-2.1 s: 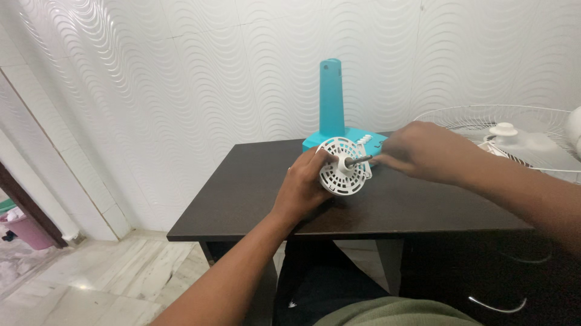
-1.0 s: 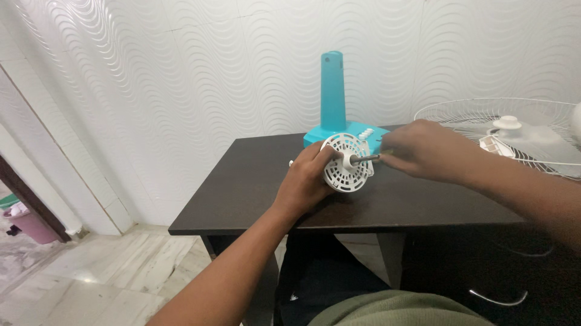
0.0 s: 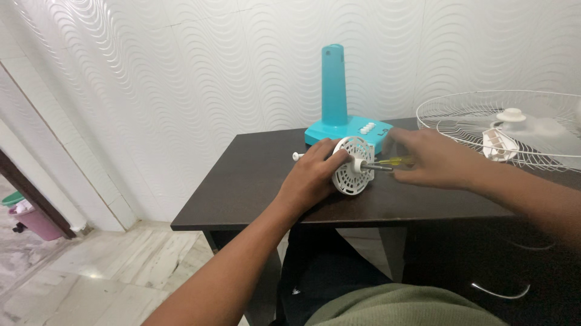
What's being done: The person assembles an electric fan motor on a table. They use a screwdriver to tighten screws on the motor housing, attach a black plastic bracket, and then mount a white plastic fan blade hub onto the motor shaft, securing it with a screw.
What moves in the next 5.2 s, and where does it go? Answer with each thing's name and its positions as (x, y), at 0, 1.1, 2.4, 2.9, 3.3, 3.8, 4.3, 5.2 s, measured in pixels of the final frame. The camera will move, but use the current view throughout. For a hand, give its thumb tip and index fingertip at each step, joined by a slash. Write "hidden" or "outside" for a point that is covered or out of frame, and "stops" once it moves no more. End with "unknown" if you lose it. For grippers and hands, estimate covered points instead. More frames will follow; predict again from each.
fan motor with white vented cover: (348, 166) (349, 165) (352, 169) (353, 171) (352, 170) (354, 169) (358, 169) (326, 144)
left hand: (346, 178)/(346, 159) (346, 178)/(348, 157) (354, 181)/(352, 162) (352, 182)/(354, 164) (353, 184)/(355, 164) (350, 180)/(355, 162) (353, 180)/(356, 162) (343, 160)/(314, 137)
right hand: (389, 171)/(386, 156) (394, 174)/(389, 162) (398, 171)/(394, 165) (401, 180)/(391, 170) (389, 168)/(393, 173) (390, 162)/(393, 176) (402, 181)/(392, 167) (401, 162)/(401, 155)

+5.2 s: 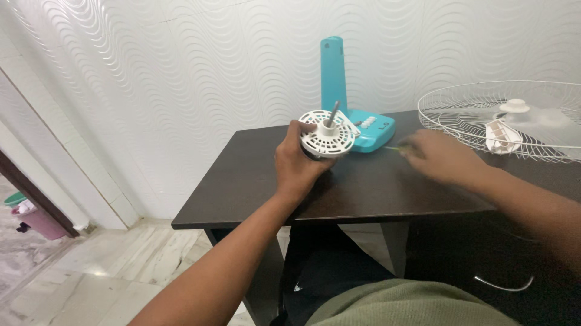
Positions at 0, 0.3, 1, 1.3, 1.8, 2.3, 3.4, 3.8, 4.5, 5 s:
fan motor with white vented cover: (326, 137) (320, 134) (321, 134) (320, 135) (321, 134) (324, 138) (337, 150) (340, 151) (342, 153) (344, 157)
yellow-handled screwdriver: (403, 149) (397, 156) (407, 163) stops
small metal screw: hidden hidden hidden hidden hidden (363, 127) (348, 137) stops
left hand: (343, 153)/(313, 130) (339, 150)/(305, 129) (340, 150)/(307, 127) (340, 151)/(302, 118) (341, 153)/(296, 109) (342, 159)/(313, 120) (349, 169)/(324, 126) (351, 170)/(329, 123) (353, 169)/(335, 124) (353, 168)/(339, 127)
right hand: (402, 154)/(402, 147) (405, 160)/(406, 155) (420, 143)/(415, 142) (420, 145)/(412, 143) (412, 142)/(406, 137) (366, 123)/(366, 119) (348, 135)/(349, 129) (346, 137)/(350, 132) (348, 141)/(351, 136) (358, 142)/(355, 140)

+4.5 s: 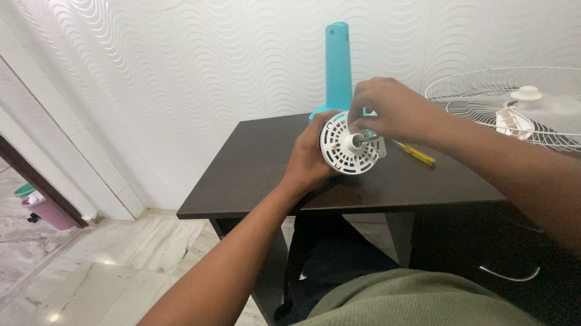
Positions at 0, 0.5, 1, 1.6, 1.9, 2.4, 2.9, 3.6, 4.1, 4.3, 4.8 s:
yellow-handled screwdriver: (414, 152) (414, 152) (414, 152) (413, 134) (390, 117) (383, 120) (378, 125) (380, 120) (376, 123) (383, 121) (384, 122)
left hand: (359, 160)/(340, 114) (359, 159)/(345, 116) (357, 156)/(344, 115) (348, 157)/(336, 114) (348, 155)/(337, 114) (345, 158)/(338, 115) stops
right hand: (354, 131)/(357, 126) (364, 132)/(361, 129) (365, 114)/(370, 113) (415, 142)/(428, 137) (408, 124)/(404, 114) (398, 126)/(396, 116) (388, 126)/(398, 120) (382, 126)/(391, 118) (378, 126)/(392, 120) (383, 130)/(391, 120) (387, 135)/(392, 120)

